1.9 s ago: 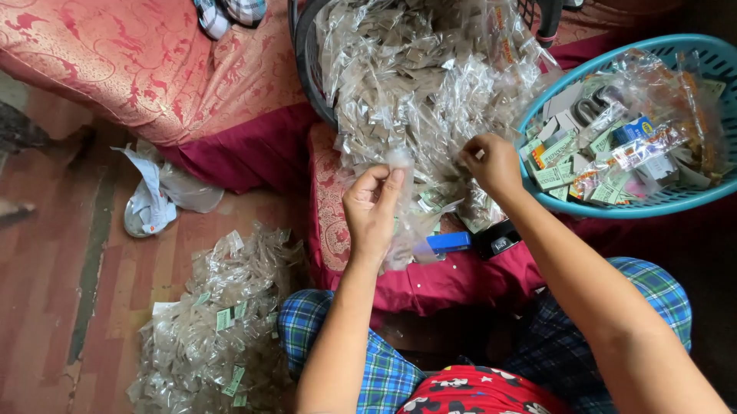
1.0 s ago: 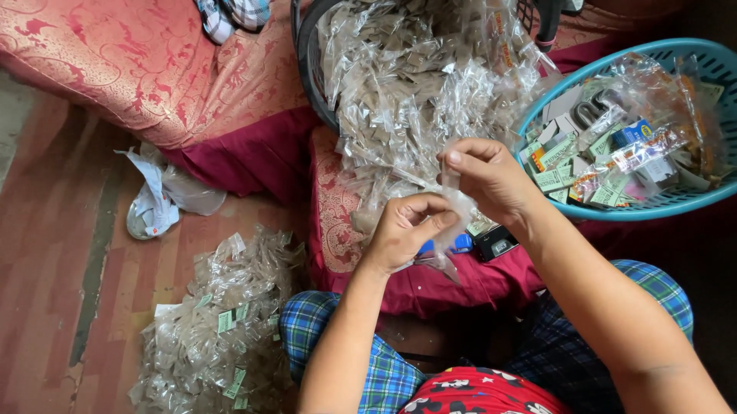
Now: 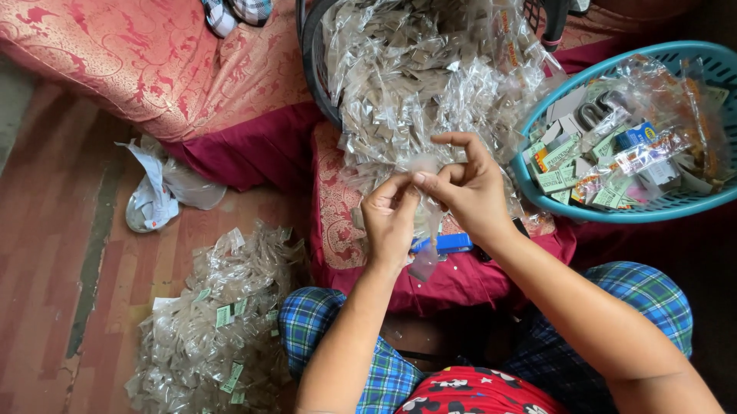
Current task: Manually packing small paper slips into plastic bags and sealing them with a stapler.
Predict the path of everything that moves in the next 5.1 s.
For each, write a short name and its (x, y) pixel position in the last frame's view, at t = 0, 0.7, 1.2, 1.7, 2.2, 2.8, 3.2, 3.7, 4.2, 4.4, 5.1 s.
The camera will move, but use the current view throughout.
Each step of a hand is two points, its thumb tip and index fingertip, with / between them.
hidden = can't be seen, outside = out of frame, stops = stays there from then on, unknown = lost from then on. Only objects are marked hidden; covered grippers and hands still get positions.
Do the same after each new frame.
blue stapler: (442, 245) (442, 245) (442, 245) (442, 245) (442, 245) (442, 245) (444, 247) (437, 184) (417, 146) (417, 149) (411, 163)
bunch of small clear plastic packets: (426, 216) (430, 202) (544, 153) (542, 191) (420, 217) (421, 217) (380, 210) (382, 203) (402, 213) (414, 210) (421, 218)
folded paper label with white back: hidden hidden hidden (346, 157) (405, 149) (424, 163) (360, 142) (374, 149) (400, 173) (407, 171) (372, 159)
left hand: (421, 176)/(427, 178) (428, 177)/(434, 182) (456, 211)/(453, 192) (330, 167)/(332, 166) (382, 174)/(386, 166) (407, 184)/(407, 175) (356, 167)/(360, 183) (368, 173)/(373, 187) (399, 181)/(392, 199) (410, 183)/(406, 195) (434, 198)/(406, 174)
right hand: (417, 178)/(434, 142) (428, 165)/(425, 159) (565, 96)/(555, 94) (564, 112)/(550, 112) (403, 166)/(448, 111) (413, 176)/(417, 163) (428, 243)/(430, 191) (435, 208)/(418, 177) (412, 113)/(400, 124) (438, 102)/(425, 146) (458, 98)/(425, 142)

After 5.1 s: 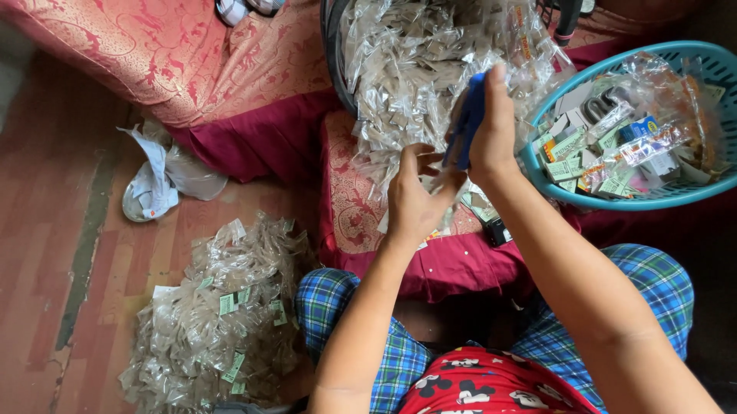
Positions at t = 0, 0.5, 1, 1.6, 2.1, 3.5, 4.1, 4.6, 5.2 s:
blue stapler: (468, 118) (431, 196) (455, 201) stops
black hole punch: (497, 232) (497, 232) (503, 229) (489, 170) (477, 182) (497, 219) stops
bunch of small clear plastic packets: (447, 193) (393, 190) (389, 184) (421, 209) (422, 214) (180, 244) hidden hidden hidden
folded paper label with white back: (399, 136) (376, 131) (381, 139) (436, 172) (434, 177) (131, 214) hidden hidden hidden
left hand: (461, 174)/(433, 151) (365, 143)/(366, 138) (373, 139)/(375, 144) (420, 160)/(421, 165) (425, 163)/(427, 170) (71, 207)/(4, 226) (421, 128)/(418, 117) (444, 151)/(444, 145) (429, 137)/(429, 134)
right hand: (497, 70)/(457, 116) (417, 213)/(436, 189) (519, 231)/(511, 214) (485, 171)/(489, 135) (473, 177)/(465, 167) (501, 177)/(489, 171) (455, 185)/(460, 179) (446, 166)/(451, 166) (434, 197)/(434, 184)

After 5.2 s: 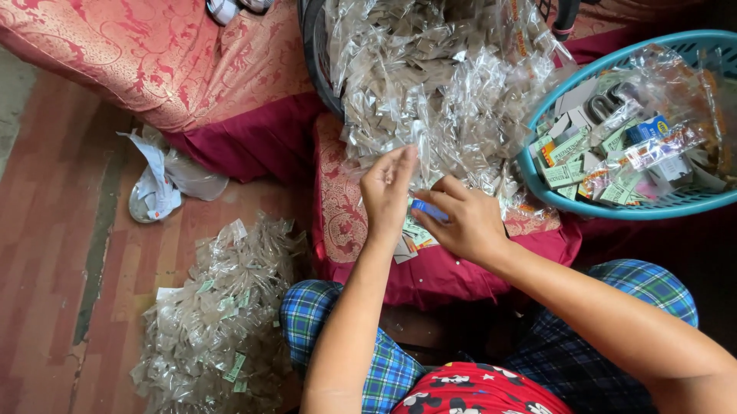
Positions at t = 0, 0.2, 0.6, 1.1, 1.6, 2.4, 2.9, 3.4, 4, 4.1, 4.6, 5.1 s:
bunch of small clear plastic packets: (418, 167) (419, 171) (412, 171) (417, 172) (440, 181) (400, 172) (409, 178) (422, 175) (410, 186) (415, 202) (417, 193) (379, 169)
left hand: (410, 149)/(413, 143) (421, 154)/(412, 150) (412, 153)/(413, 150) (420, 165)/(372, 124) (460, 180)/(403, 124) (398, 152)/(407, 151) (413, 171)/(415, 169) (422, 175)/(428, 179) (397, 158)/(406, 160) (403, 160)/(409, 158) (413, 167)/(422, 167) (378, 156)/(386, 164)
right hand: (418, 210)/(418, 197) (417, 213)/(416, 206) (417, 215)/(418, 208) (431, 197)/(448, 205) (455, 161)/(454, 156) (447, 182)/(450, 171) (415, 169)/(422, 164) (420, 145)/(433, 129) (417, 155)/(425, 152) (404, 163)/(414, 150) (412, 153)/(418, 149) (447, 160)/(460, 146)

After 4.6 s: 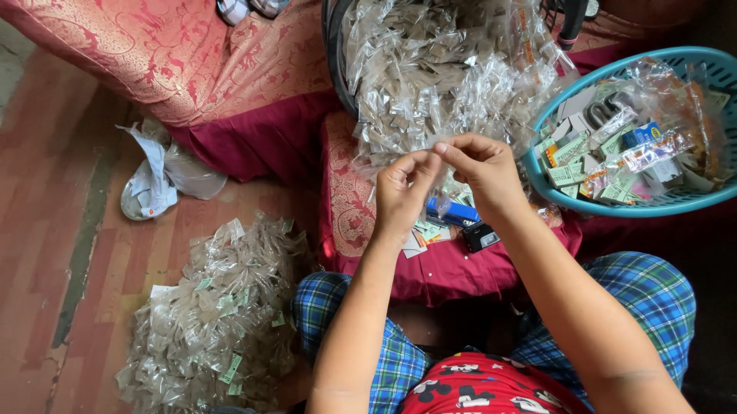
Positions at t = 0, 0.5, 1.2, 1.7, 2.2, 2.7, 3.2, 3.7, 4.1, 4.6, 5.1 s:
bunch of small clear plastic packets: (439, 184) (403, 160) (448, 173) (430, 173) (436, 187) (381, 163) (416, 169) (451, 184) (436, 180) (447, 196) (487, 174)
left hand: (439, 156)/(446, 157) (403, 147)/(409, 155) (454, 170)/(456, 175) (422, 152)/(431, 156) (430, 152)/(441, 155) (377, 137)/(386, 144) (416, 149)/(422, 160) (461, 173)/(463, 178) (427, 157)/(435, 161) (444, 164)/(454, 165) (406, 164)/(412, 158)
right hand: (434, 146)/(439, 143) (454, 161)/(467, 148) (441, 146)/(446, 143) (446, 145)/(448, 131) (434, 144)/(436, 144) (442, 121)/(450, 114) (428, 151)/(431, 148) (453, 127)/(443, 120) (437, 160)/(447, 139) (439, 153)/(443, 150) (510, 131)/(503, 134)

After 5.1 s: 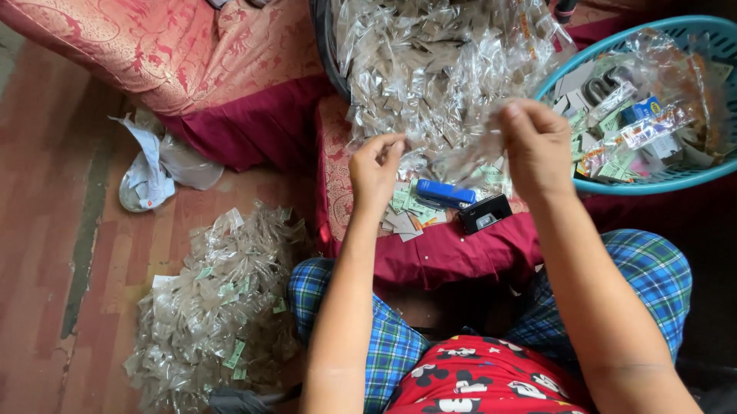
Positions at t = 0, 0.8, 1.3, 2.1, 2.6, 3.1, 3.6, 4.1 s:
bunch of small clear plastic packets: (481, 152) (589, 165) (642, 163) (595, 159) (479, 215) (456, 209) (457, 201) (448, 187)
folded paper label with white back: hidden hidden (447, 137) (450, 146) (433, 151) (431, 143) (437, 146) (442, 145)
left hand: (400, 144)/(405, 138) (440, 176)/(429, 164) (440, 124)/(446, 106) (447, 152)/(439, 139) (420, 154)/(425, 145) (435, 146)/(437, 148) (443, 149)/(448, 152) (451, 158)/(448, 149)
right hand: (504, 107)/(497, 109) (622, 112)/(611, 115) (679, 103)/(666, 107) (599, 114)/(592, 117) (453, 185)/(444, 188) (450, 147)/(453, 142) (448, 150)/(500, 99) (447, 146)/(456, 154)

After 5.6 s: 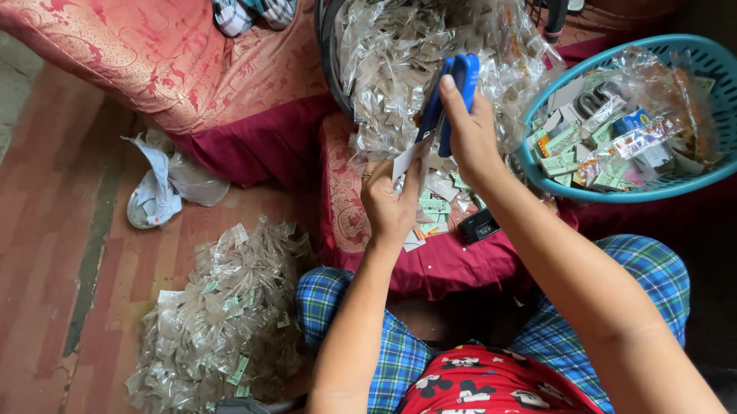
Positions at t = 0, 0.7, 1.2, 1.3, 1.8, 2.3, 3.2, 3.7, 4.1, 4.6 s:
blue stapler: (451, 101) (448, 126) (422, 200) (427, 204) (447, 208) stops
bunch of small clear plastic packets: (433, 184) (434, 197) (389, 189) (367, 192) hidden hidden hidden hidden hidden hidden
folded paper label with white back: (409, 160) (424, 169) (362, 146) (344, 147) hidden hidden hidden hidden hidden hidden
bunch of small clear plastic packets: hidden hidden hidden hidden (455, 173) (424, 185) (408, 174) (410, 176) (419, 175) (421, 185)
left hand: (418, 159)/(417, 148) (438, 170)/(430, 172) (360, 149)/(358, 149) (342, 148)/(341, 150) (429, 178)/(417, 159) (428, 161)/(434, 152) (416, 156)/(415, 146) (409, 153)/(405, 148) (416, 158)/(374, 121) (421, 159)/(427, 158)
right hand: (444, 82)/(433, 105) (470, 88)/(440, 130) (414, 213)/(423, 193) (413, 218)/(430, 199) (482, 168)/(490, 166) (424, 200)/(428, 190) (453, 125)/(463, 124) (412, 204)/(419, 203) (423, 164)/(434, 151) (444, 128)/(452, 124)

